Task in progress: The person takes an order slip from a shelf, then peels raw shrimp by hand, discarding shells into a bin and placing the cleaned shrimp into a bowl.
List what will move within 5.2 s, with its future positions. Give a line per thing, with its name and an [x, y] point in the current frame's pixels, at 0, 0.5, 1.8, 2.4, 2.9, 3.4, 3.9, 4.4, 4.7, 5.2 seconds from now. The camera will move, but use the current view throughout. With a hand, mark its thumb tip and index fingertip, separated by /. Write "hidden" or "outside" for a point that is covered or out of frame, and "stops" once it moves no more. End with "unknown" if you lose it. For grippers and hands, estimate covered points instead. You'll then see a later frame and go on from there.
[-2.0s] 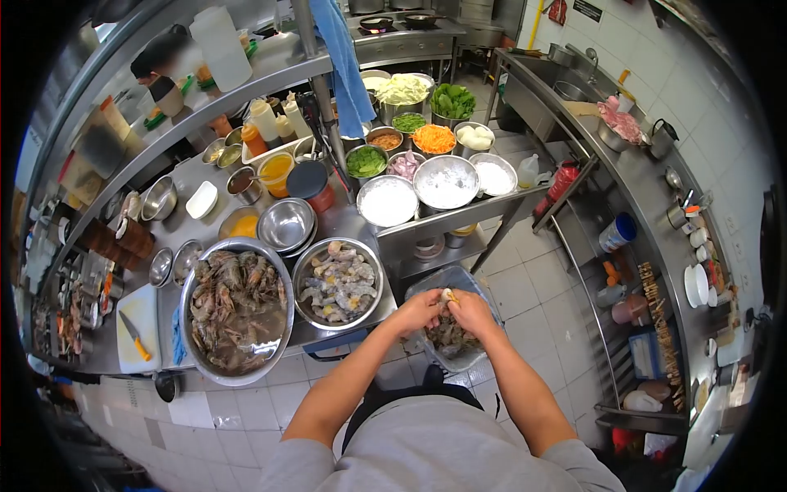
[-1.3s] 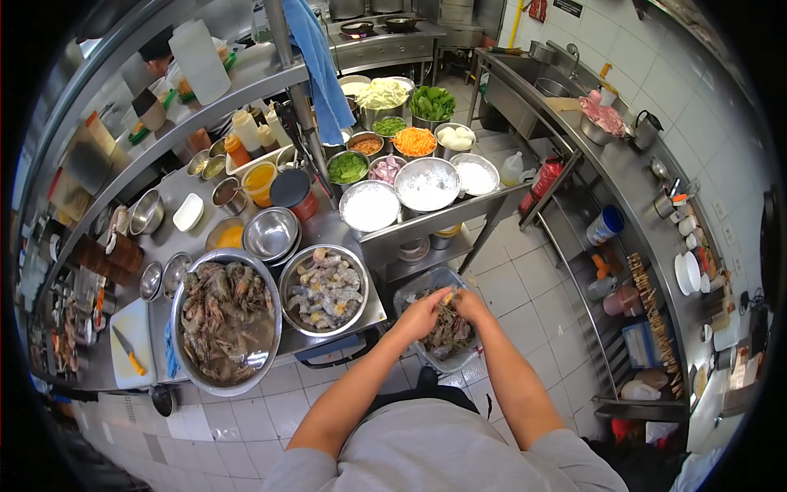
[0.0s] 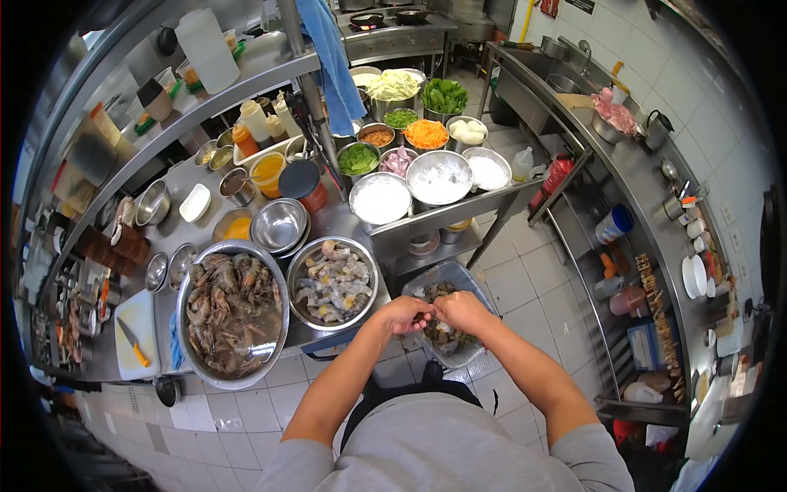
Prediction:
raw shrimp: [432, 314] [435, 299] [427, 299] [431, 303] [428, 306] [416, 331] [392, 339] [370, 327] [235, 326] hidden
left hand: [432, 304]/[432, 309] [436, 290]/[431, 281] [417, 288]/[422, 285] [418, 286]/[425, 282] [423, 288]/[429, 285] [430, 313]/[427, 321] [405, 324]/[403, 331] [361, 335]/[353, 331] [220, 313]/[223, 307] [184, 301]/[185, 299]
right hand: [439, 308]/[443, 308] [443, 295]/[441, 294] [435, 311]/[438, 311] [461, 307]/[463, 297] [445, 305]/[448, 299] [443, 320]/[437, 313] [410, 327]/[409, 321] [372, 318]/[372, 322] [410, 307]/[410, 308] [468, 301]/[465, 290]

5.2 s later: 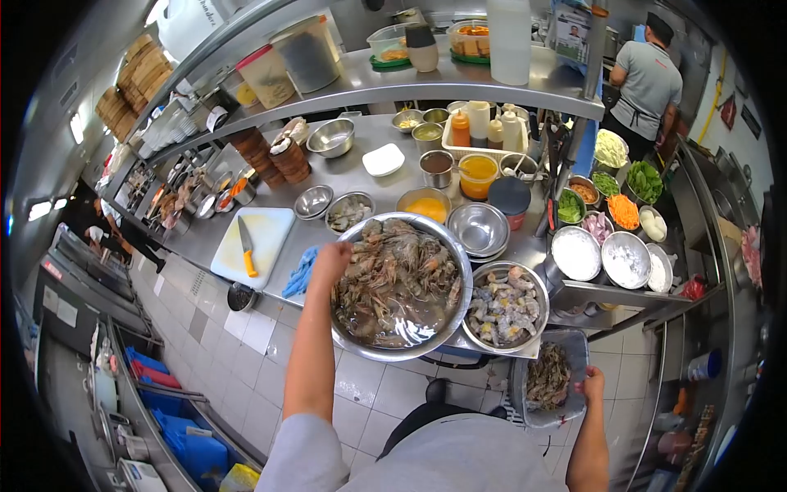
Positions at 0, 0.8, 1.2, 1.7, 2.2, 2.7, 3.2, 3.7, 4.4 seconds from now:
raw shrimp: hidden [477, 303] [579, 353] [591, 361] [592, 360] [582, 364] [588, 366] [577, 369] [577, 377]
left hand: [349, 249]/[349, 247] [460, 301]/[468, 288] [569, 350]/[588, 337] [585, 362]/[593, 350] [586, 366]/[592, 355] [582, 373]/[594, 359] [580, 363]/[602, 336] [575, 362]/[573, 366] [576, 367]/[573, 369]
right hand: [584, 376]/[586, 365] [569, 343]/[575, 315] [574, 352]/[570, 359] [589, 361]/[587, 363] [597, 360]/[594, 361] [592, 359]/[587, 358] [594, 364]/[592, 351] [578, 370]/[580, 357] [582, 360]/[578, 363]

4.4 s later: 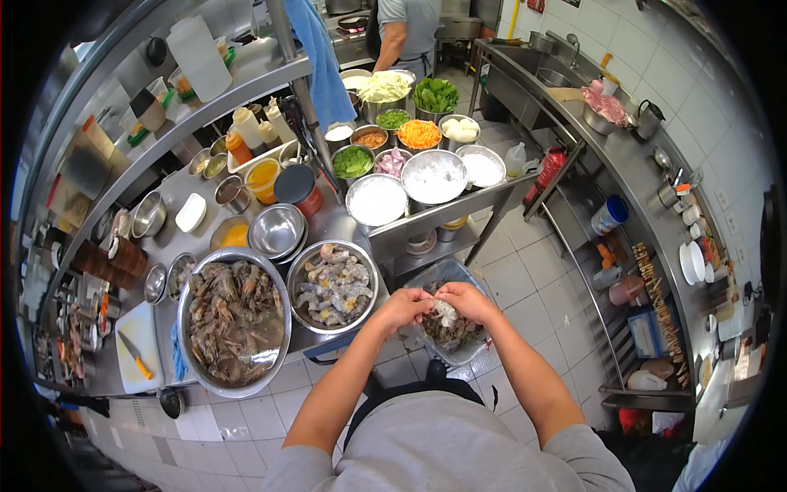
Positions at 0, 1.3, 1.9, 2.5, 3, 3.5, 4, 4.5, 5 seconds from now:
raw shrimp: [443, 310] [432, 309] [428, 301] [413, 322] [397, 309] [170, 278] hidden hidden hidden
raw shrimp: hidden hidden hidden hidden hidden hidden [200, 310] [192, 299] [401, 304]
left hand: [432, 302]/[432, 305] [428, 293]/[433, 290] [421, 285]/[420, 279] [424, 310]/[424, 311] [391, 293]/[391, 285] [159, 275]/[149, 270] [195, 316]/[188, 300] [204, 305]/[180, 285] [396, 318]/[390, 268]
right hand: [438, 292]/[436, 297] [431, 307]/[436, 306] [441, 305]/[438, 291] [434, 309]/[433, 306] [440, 297]/[439, 300] [466, 320]/[464, 311] [461, 323]/[458, 318] [430, 304]/[426, 295] [405, 312]/[402, 299]

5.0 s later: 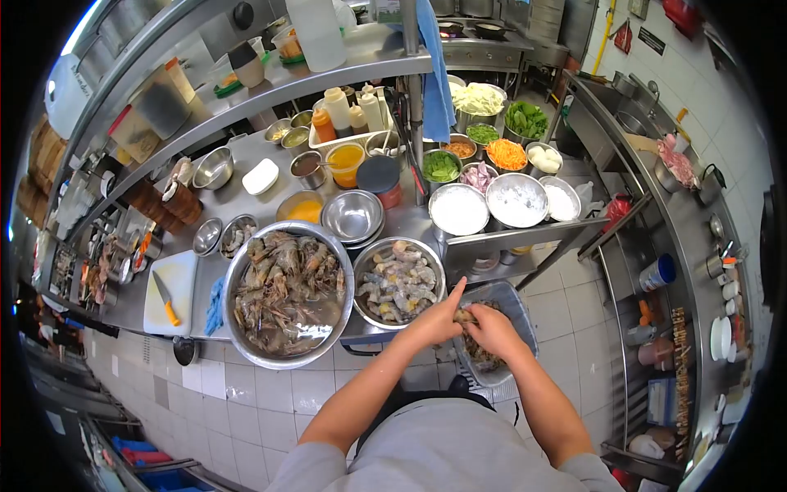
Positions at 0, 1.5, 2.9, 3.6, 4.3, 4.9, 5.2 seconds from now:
raw shrimp: [465, 316] [495, 314] [506, 315] [418, 284] hidden hidden hidden
raw shrimp: hidden hidden hidden hidden [287, 338] [275, 327] [331, 309]
left hand: [457, 328]/[463, 279] [493, 320]/[498, 305] [501, 317]/[496, 308] [425, 287]/[419, 275] [291, 334]/[289, 323] [266, 314]/[267, 306] [305, 291]/[308, 276]
right hand: [467, 324]/[466, 311] [498, 313]/[498, 314] [516, 316]/[518, 321] [502, 340]/[502, 331] [484, 327]/[482, 320] [477, 329]/[474, 320] [420, 328]/[410, 299]

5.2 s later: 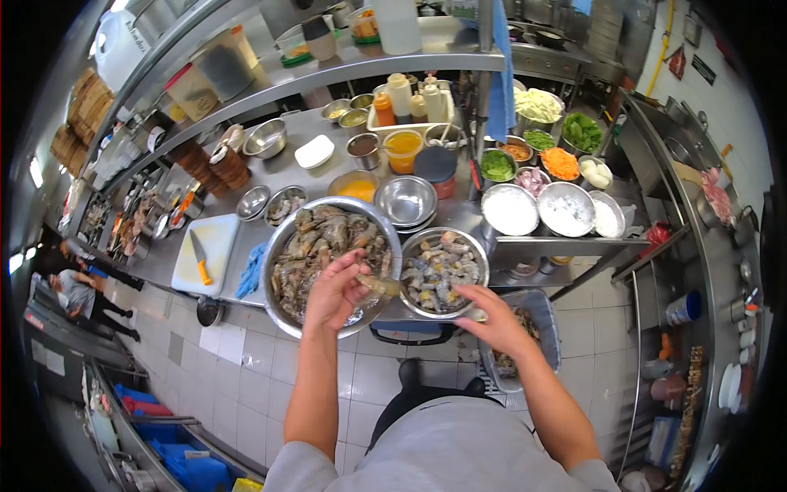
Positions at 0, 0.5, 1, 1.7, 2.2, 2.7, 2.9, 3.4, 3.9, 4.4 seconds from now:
raw shrimp: [379, 285] [510, 305] [536, 315] [545, 317] [550, 314] [543, 319] [543, 316] [528, 320] [534, 331] [536, 314]
left hand: [355, 264]/[360, 250] [482, 276]/[492, 280] [526, 311]/[543, 298] [539, 321]/[543, 306] [551, 323]/[561, 312] [536, 320]/[551, 294] [537, 317]/[548, 286] [526, 316]/[525, 319] [532, 318]/[531, 321] [536, 310]/[535, 308]
right hand: [462, 317]/[458, 287] [524, 304]/[515, 302] [530, 318]/[531, 321] [543, 318]/[546, 317] [553, 312]/[544, 314] [551, 323]/[554, 311] [548, 321]/[549, 303] [532, 323]/[533, 314] [538, 312]/[539, 315] [539, 316]/[541, 314]

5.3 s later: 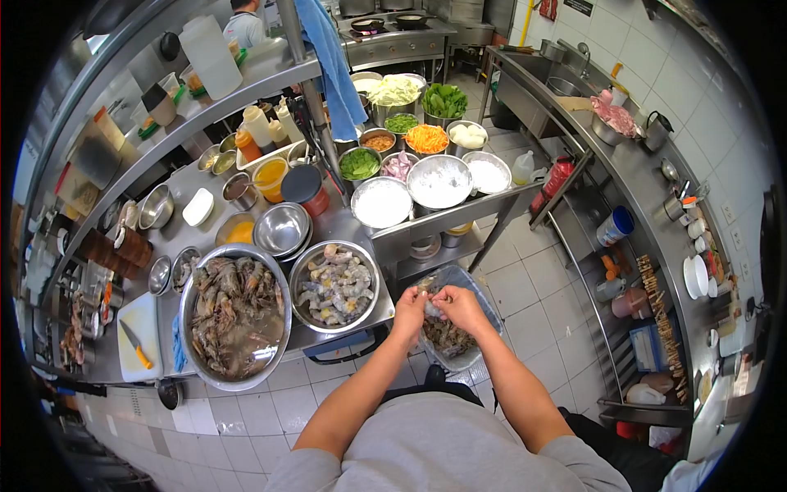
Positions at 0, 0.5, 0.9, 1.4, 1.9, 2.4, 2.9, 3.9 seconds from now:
raw shrimp: [430, 305] [429, 312] [418, 325] [401, 322] [301, 275] [167, 261] hidden hidden
raw shrimp: hidden hidden hidden hidden hidden hidden [203, 315] [349, 284]
left hand: [426, 288]/[429, 287] [432, 298]/[433, 300] [430, 310]/[429, 311] [403, 306]/[406, 300] [294, 273]/[294, 260] [155, 264]/[149, 257] [200, 314]/[199, 307] [340, 299]/[348, 261]
right hand: [437, 300]/[439, 298] [446, 302]/[442, 291] [436, 307]/[436, 303] [456, 300]/[453, 296] [450, 319]/[447, 314] [445, 321]/[442, 316] [451, 328]/[448, 325] [366, 293]/[361, 264]

